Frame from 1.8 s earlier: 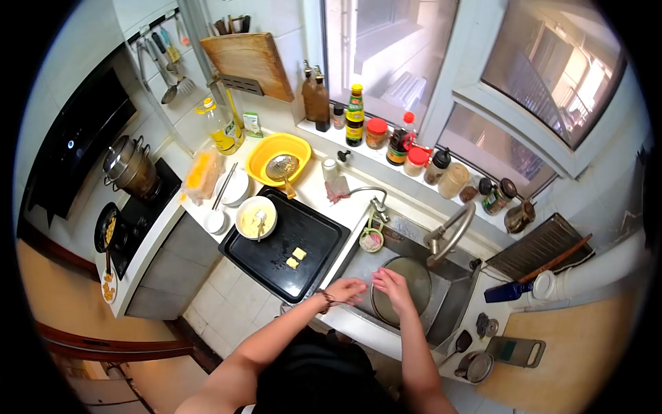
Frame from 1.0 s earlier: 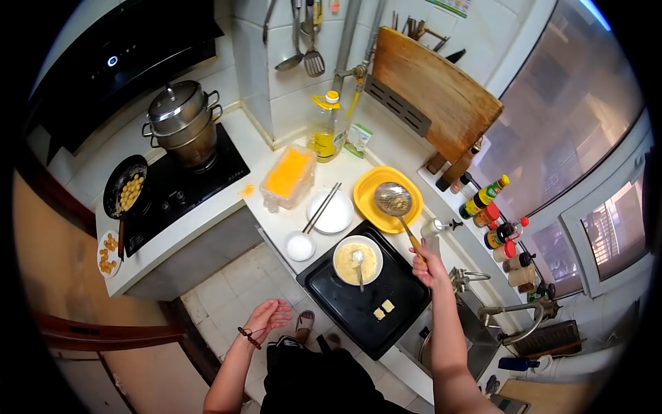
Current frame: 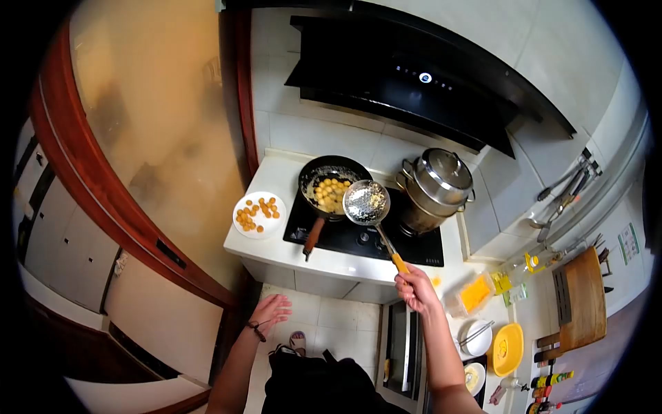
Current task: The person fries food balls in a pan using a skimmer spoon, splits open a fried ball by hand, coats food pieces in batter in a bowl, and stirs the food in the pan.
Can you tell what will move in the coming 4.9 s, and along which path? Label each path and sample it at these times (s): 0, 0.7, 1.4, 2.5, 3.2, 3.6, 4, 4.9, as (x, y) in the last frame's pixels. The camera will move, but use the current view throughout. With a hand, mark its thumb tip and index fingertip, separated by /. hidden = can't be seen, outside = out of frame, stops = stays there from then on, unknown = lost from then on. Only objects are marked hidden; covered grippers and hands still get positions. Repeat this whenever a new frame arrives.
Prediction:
metal skimmer spoon with yellow handle: (371, 213) (359, 170) (345, 165) (334, 163) (357, 159) (382, 166) (384, 171) (403, 203)
left hand: (279, 296)/(286, 300) (284, 221)/(288, 227) unknown
right hand: (402, 272)/(401, 268) (375, 215)/(379, 201) (362, 206)/(363, 201) (359, 204)/(358, 197) (382, 206)/(378, 192) (387, 215)/(386, 204) (385, 217)/(384, 208) (401, 222)/(395, 213)

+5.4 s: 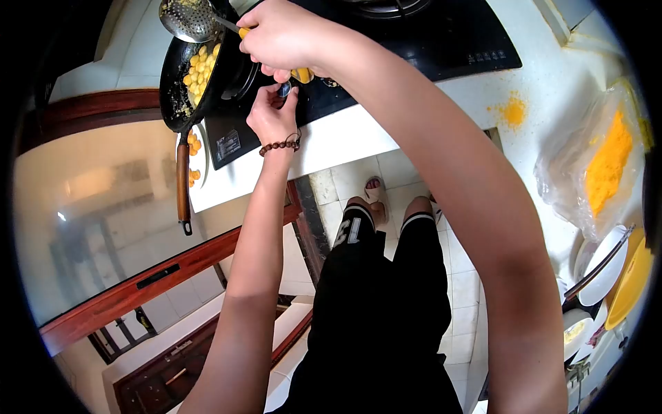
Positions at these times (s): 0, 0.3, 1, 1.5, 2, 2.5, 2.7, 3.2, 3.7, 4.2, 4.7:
metal skimmer spoon with yellow handle: (206, 21) (212, 11) (214, 6) (212, 10) (214, 7) (222, 1) outside (224, 1) outside (224, 0) outside
right hand: (254, 48)/(245, 50) (260, 42)/(242, 31) (257, 34)/(242, 21) (256, 41)/(240, 27) (257, 39)/(241, 26) (262, 35)/(245, 23) (260, 36)/(244, 25) (261, 34)/(245, 26) stops

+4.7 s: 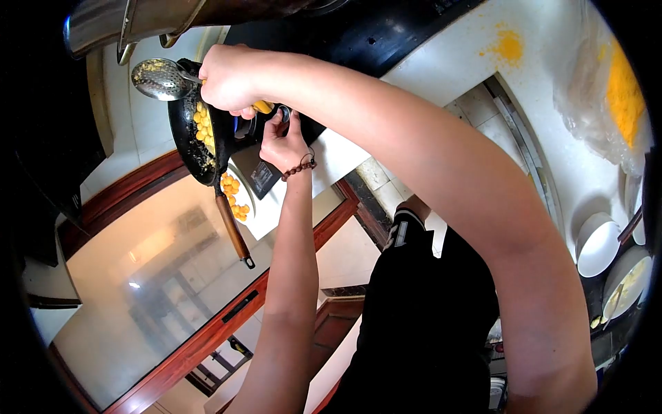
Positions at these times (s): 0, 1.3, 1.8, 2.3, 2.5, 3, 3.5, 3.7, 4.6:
metal skimmer spoon with yellow handle: (176, 80) (166, 79) (111, 141) (149, 198) (156, 202) (159, 202) (132, 174) (136, 165) (146, 199)
batch of pale golden food balls: (203, 125) (203, 125) (203, 125) (212, 146) (196, 135) (192, 132) (199, 126) (208, 120) (191, 143)
left hand: (294, 113)/(284, 114) (295, 112)/(283, 116) (266, 247)/(256, 233) (198, 254)/(197, 249) (199, 246)/(199, 241) (191, 236)/(193, 231) (190, 237)/(194, 231) (188, 237)/(192, 231) (192, 230)/(197, 225)
right hand: (220, 95)/(210, 88) (217, 94)/(210, 88) (157, 169)/(155, 141) (167, 231)/(166, 206) (170, 244)/(171, 216) (170, 244)/(173, 219) (135, 196)/(134, 182) (136, 177)/(134, 164) (123, 244)/(126, 222)

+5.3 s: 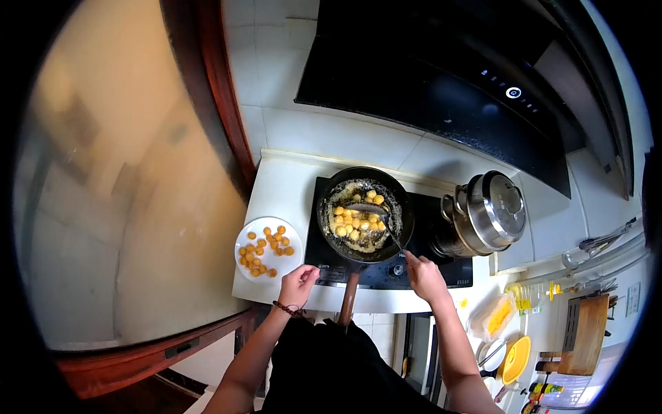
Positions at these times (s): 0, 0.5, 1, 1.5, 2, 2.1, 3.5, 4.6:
metal skimmer spoon with yellow handle: (379, 212) (390, 237) (399, 204) (386, 215) (378, 206) (390, 203) (394, 210) (380, 204)
right hand: (413, 269)/(409, 252) (430, 292)/(426, 276) (419, 257)/(419, 242) (407, 265)/(407, 251) (402, 265)/(404, 251) (408, 259)/(411, 248) (414, 262)/(411, 251) (398, 251)/(394, 243)

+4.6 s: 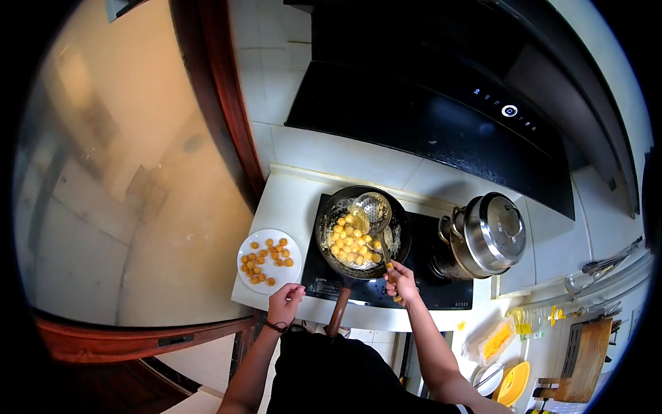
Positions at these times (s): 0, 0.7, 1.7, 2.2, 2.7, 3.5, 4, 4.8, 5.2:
metal skimmer spoon with yellow handle: (375, 223) (395, 229) (382, 227) (379, 225) (377, 222) (374, 233) (365, 248) (374, 241) (385, 227)
batch of pale golden food balls: (352, 241) (353, 242) (353, 242) (351, 240) (351, 241) (351, 246) (348, 237) (355, 225) (356, 230)
right hand: (390, 269)/(387, 261) (412, 279)/(408, 273) (398, 270)/(394, 266) (381, 269)/(378, 264) (392, 274)/(389, 269) (402, 293)/(398, 282) (408, 309)/(406, 296) (408, 293)/(404, 280) (407, 262)/(403, 247)

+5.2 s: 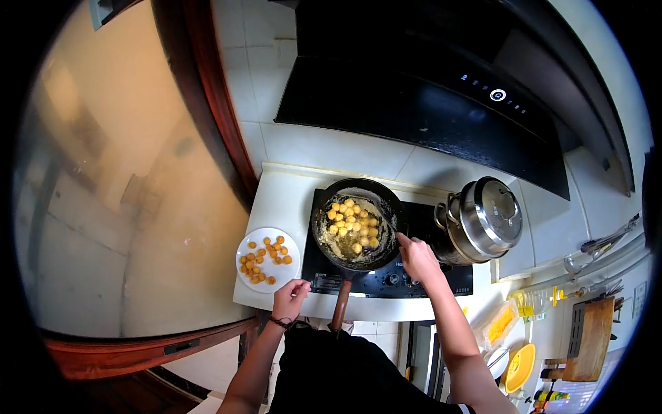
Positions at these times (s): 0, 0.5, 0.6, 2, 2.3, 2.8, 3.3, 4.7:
metal skimmer spoon with yellow handle: (381, 217) (376, 225) (378, 227) (371, 218) (372, 232) (376, 228) (376, 221) (379, 223)
batch of pale golden food balls: (353, 223) (355, 241) (356, 243) (350, 227) (353, 226) (354, 232) (352, 233) (345, 231)
left hand: (307, 285)/(308, 285) (304, 286)/(305, 286) (305, 285)/(305, 285) (307, 286)/(308, 285) (303, 287)/(304, 286) (305, 283)/(306, 281) (303, 283)/(304, 282) (294, 286)/(293, 285)
right hand: (405, 251)/(401, 236) (424, 269)/(415, 254) (428, 271)/(419, 257) (407, 273)/(403, 259) (415, 282)/(408, 267) (412, 284)/(408, 270) (401, 281)/(400, 268) (389, 283)/(391, 272)

